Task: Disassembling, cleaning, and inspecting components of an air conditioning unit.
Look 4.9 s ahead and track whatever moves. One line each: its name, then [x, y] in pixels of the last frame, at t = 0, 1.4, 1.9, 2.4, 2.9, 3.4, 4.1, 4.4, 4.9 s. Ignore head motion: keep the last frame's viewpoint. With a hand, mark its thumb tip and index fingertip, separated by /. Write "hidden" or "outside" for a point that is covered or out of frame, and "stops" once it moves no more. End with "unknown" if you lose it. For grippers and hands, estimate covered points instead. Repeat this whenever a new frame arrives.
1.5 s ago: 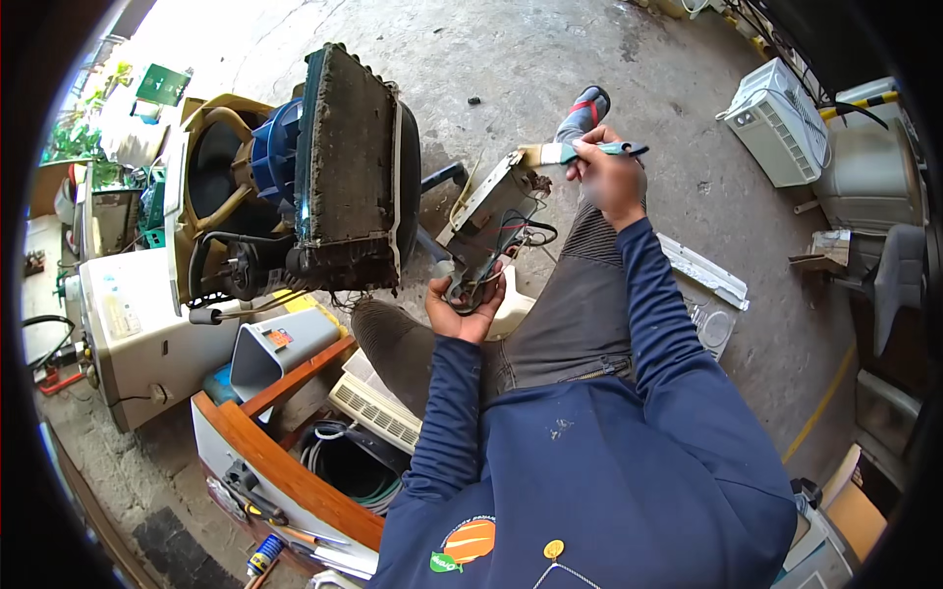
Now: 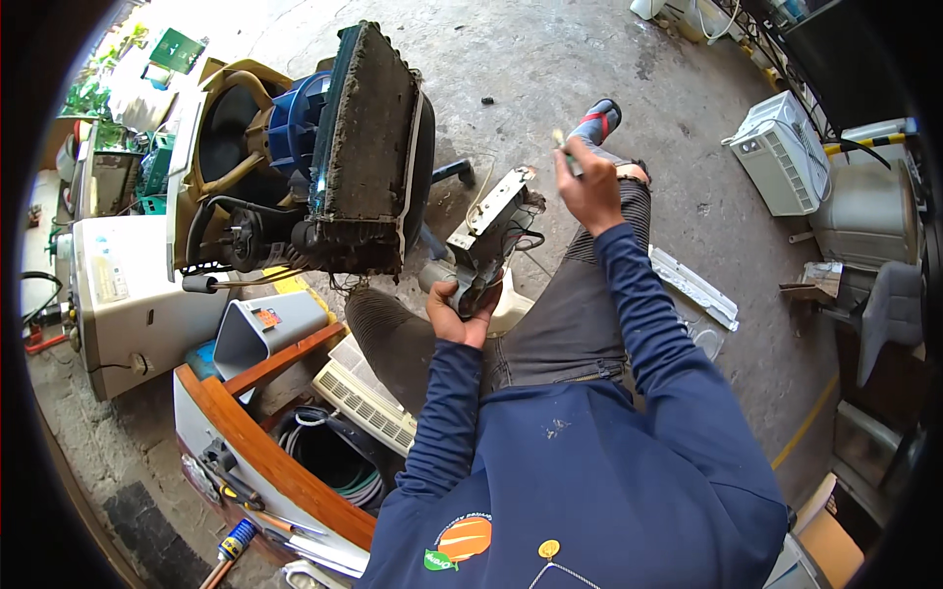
green-handled paintbrush: [569, 156] [557, 215] [614, 188] [539, 225] [557, 252] [521, 236] [493, 209] [484, 207] [500, 222]
metal control box with capacitor and wires: [486, 236] [493, 213] [493, 215] [484, 209] [493, 179] [483, 183] [505, 222] [501, 235] [506, 230]
left hand: [451, 285]/[475, 263] [464, 254]/[481, 238] [469, 250]/[472, 240] [496, 239]/[478, 237] [525, 245]/[483, 231] [527, 262]/[481, 236] [513, 285]/[513, 261] [513, 296]/[514, 272] [515, 300]/[516, 277]
right hand: [557, 154]/[559, 159] [566, 189]/[571, 197] [611, 179]/[612, 195] [542, 217]/[553, 223] [556, 244]/[569, 259] [523, 199]/[548, 214] [481, 185]/[493, 186] [482, 143]/[500, 146] [487, 154]/[496, 152]

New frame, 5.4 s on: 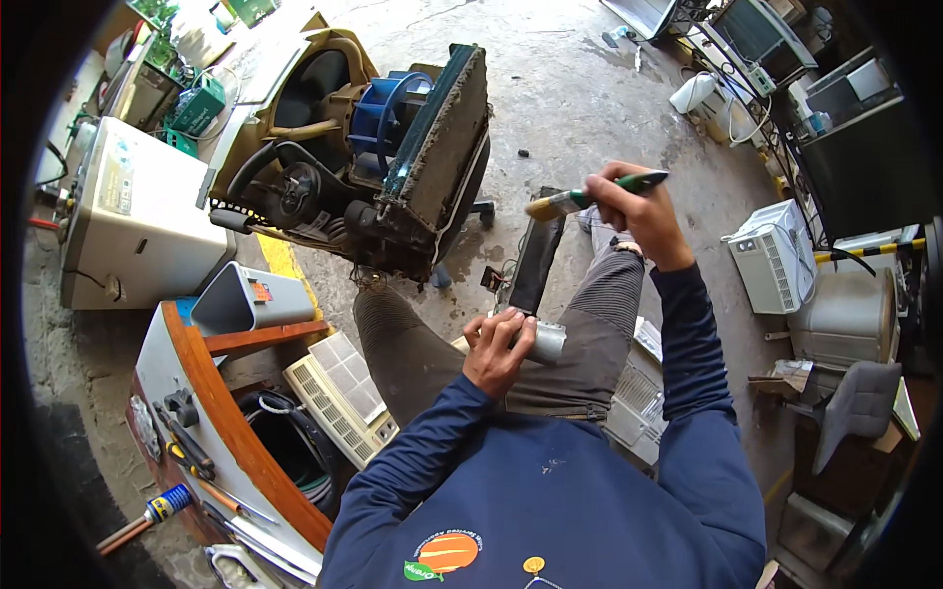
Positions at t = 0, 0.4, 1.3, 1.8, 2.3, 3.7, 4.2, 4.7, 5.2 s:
green-handled paintbrush: [592, 194] [621, 160] [585, 196] [583, 202] [655, 260] [560, 321] [625, 291] [587, 274] [423, 37]
metal control box with capacitor and wires: [535, 268] [537, 268] [494, 284] [491, 285] [516, 241] [533, 215] [536, 196] [523, 219] [422, 95]
small wired selector switch: [492, 278] [492, 278] hidden hidden hidden [538, 259] [545, 250] hidden hidden
left hand: [525, 339]/[535, 319] [524, 343]/[535, 327] [490, 354]/[461, 319] [483, 349]/[458, 316] [477, 224]/[489, 230] [480, 192]/[502, 206] [535, 167]/[524, 172] [548, 179]/[527, 180] [275, 116]/[320, 107]
right hand: [605, 162]/[607, 172] [615, 152]/[615, 166] [574, 209]/[579, 219] [562, 235]/[566, 248] [673, 265]/[653, 273] [552, 324]/[550, 330] [605, 270]/[603, 264] [561, 269]/[576, 224] [407, 60]/[424, 49]

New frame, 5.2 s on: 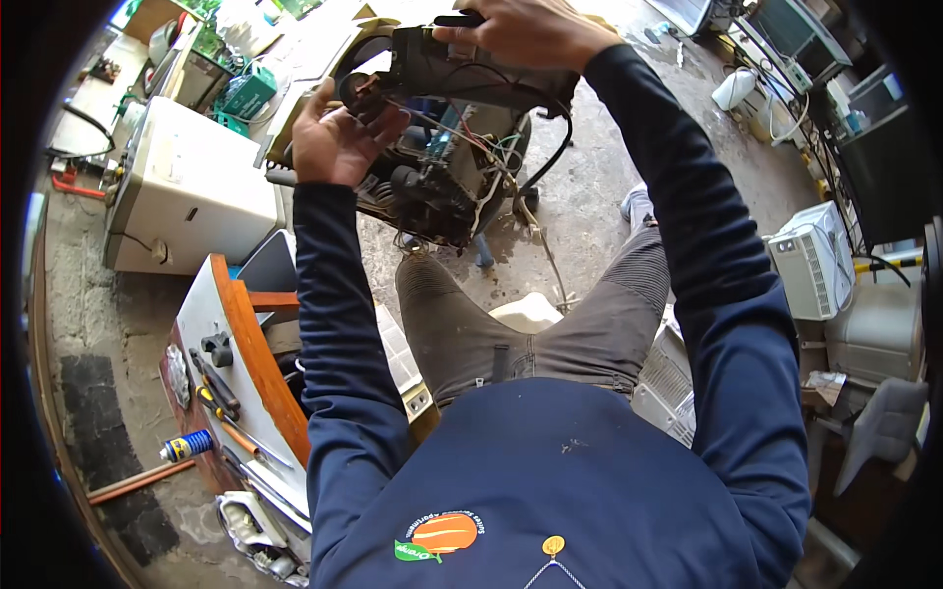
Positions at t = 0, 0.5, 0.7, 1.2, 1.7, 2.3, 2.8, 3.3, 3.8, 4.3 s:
green-handled paintbrush: [463, 21] [439, 41] [442, 41] [704, 425] [558, 449] [618, 414] [619, 231] [531, 190] [524, 160] [561, 169]
metal control box with capacitor and wires: [464, 71] [446, 76] [458, 76] stops
small wired selector switch: hidden hidden hidden hidden hidden hidden [499, 188] [499, 188] [498, 155] [519, 152]
left hand: [332, 85]/[373, 80] [420, 173]/[434, 169] [507, 213]/[508, 210] [453, 298]/[457, 284] [441, 262]/[446, 259] [440, 279]/[444, 277] [497, 246]/[491, 231] [502, 228]/[491, 205] [503, 224]/[491, 193] [524, 204]/[525, 182]
right hand: [449, 40]/[465, 31] [429, 57]/[443, 50] [436, 46]/[442, 36] [696, 398]/[700, 399] [557, 437]/[542, 444] [608, 417]/[603, 427] [586, 222]/[575, 212] [515, 200]/[525, 160] [505, 181]/[505, 143] [526, 176]/[536, 154]

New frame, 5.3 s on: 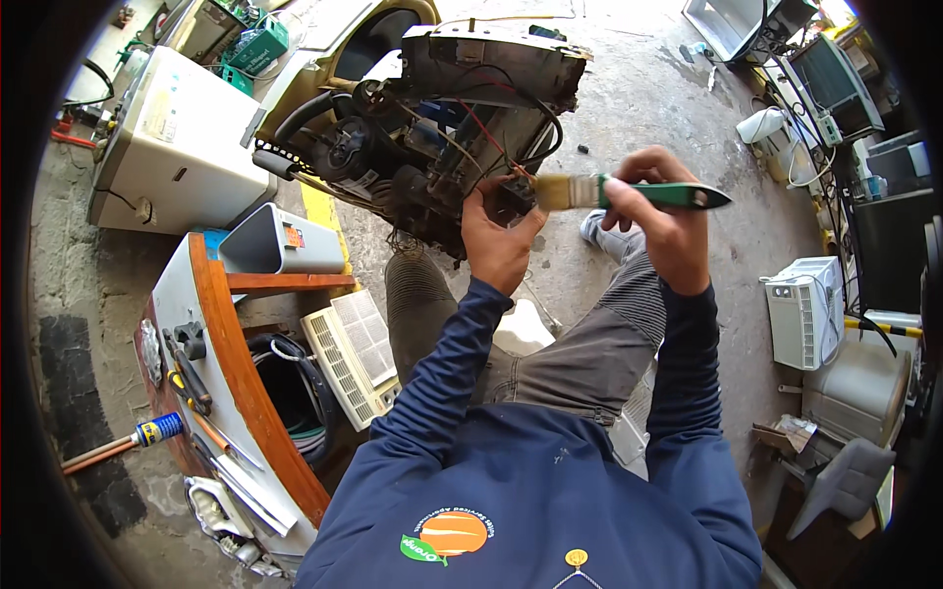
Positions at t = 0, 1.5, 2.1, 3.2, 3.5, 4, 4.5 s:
green-handled paintbrush: [626, 193] [641, 175] [620, 183] [621, 237] [592, 265] [646, 203] [629, 240]
left hand: [545, 214]/[513, 179] [535, 229]/[510, 179] [530, 221]/[508, 179] [498, 192]/[516, 174] [506, 186]/[522, 175] [492, 187]/[514, 175] [492, 177]/[533, 170]
right hand: [635, 185]/[630, 169] [613, 180]/[614, 171] [581, 159]/[587, 167] [578, 237]/[595, 228] [550, 249]/[565, 242] [595, 213]/[610, 203] [570, 237]/[583, 235]

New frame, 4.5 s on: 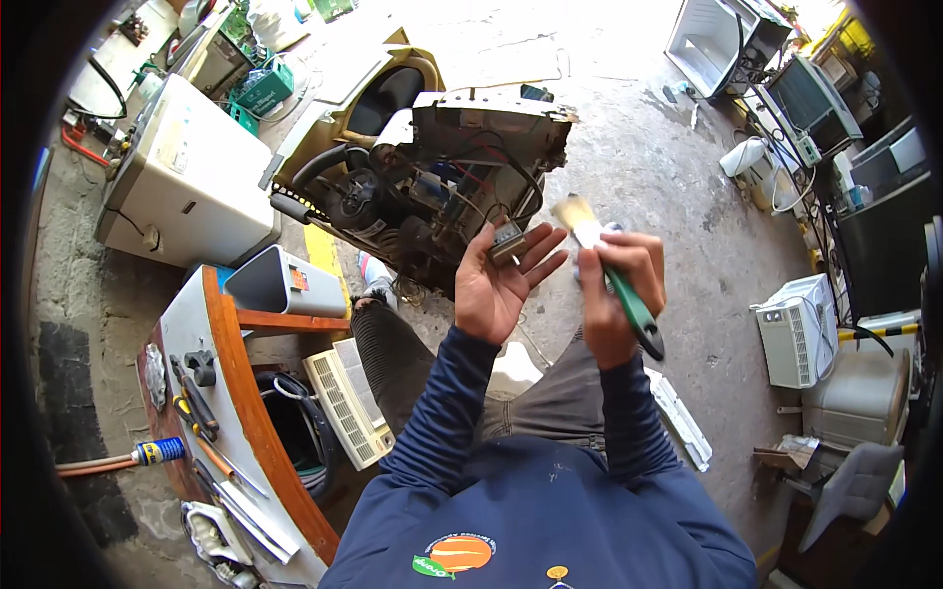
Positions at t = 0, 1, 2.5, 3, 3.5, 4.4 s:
green-handled paintbrush: [609, 275] [611, 292] [582, 307] [218, 369] [216, 401] [217, 451]
left hand: [487, 226]/[523, 219] [487, 224]/[516, 226] [498, 254]/[534, 266] [217, 376]/[196, 372] [175, 456]/[166, 461] [118, 423]/[117, 427]
right hand: [556, 277]/[567, 274] [566, 279]/[578, 270] [536, 312]/[546, 325] [482, 344]/[488, 336] [508, 323]/[511, 323] [524, 329]/[527, 330]

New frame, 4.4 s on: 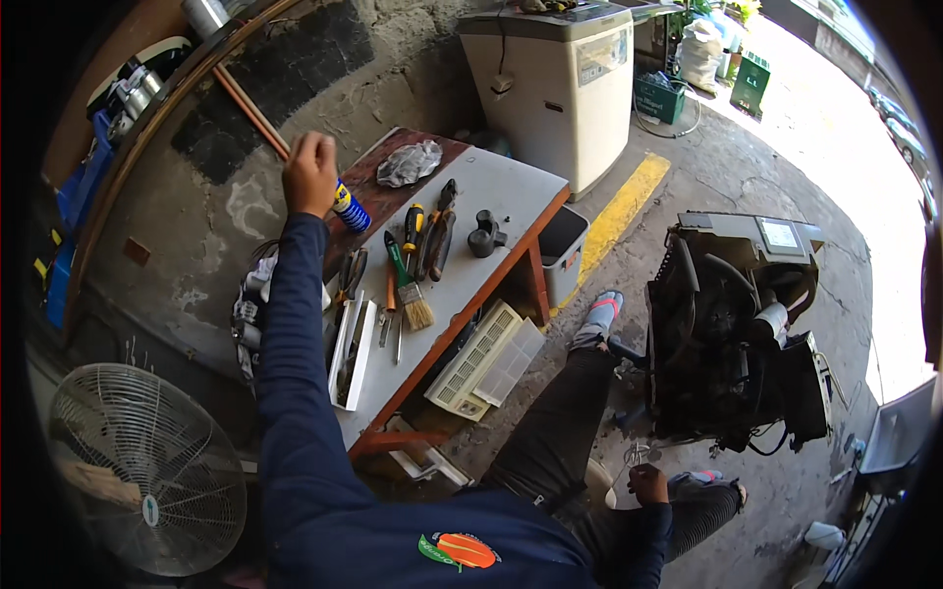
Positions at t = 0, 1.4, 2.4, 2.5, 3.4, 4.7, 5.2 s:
small wired selector switch: hidden hidden [722, 429] [710, 438] [712, 437] [718, 449] [721, 450]
dirty grey rag: [408, 162] [639, 451] [666, 467] [671, 471] [683, 437] [690, 466] [691, 435]
left hand: [334, 144]/[327, 144] [669, 436]/[666, 432] [719, 416]/[723, 428] [710, 420]/[713, 436] [717, 446]/[722, 435] [718, 428]/[730, 445] [728, 429]/[727, 441]
right hand: [633, 473]/[631, 474] [677, 466]/[670, 454] [703, 487]/[700, 468] [704, 495]/[705, 473] [727, 452]/[713, 450] [751, 505]/[741, 477] [743, 470]/[763, 461]

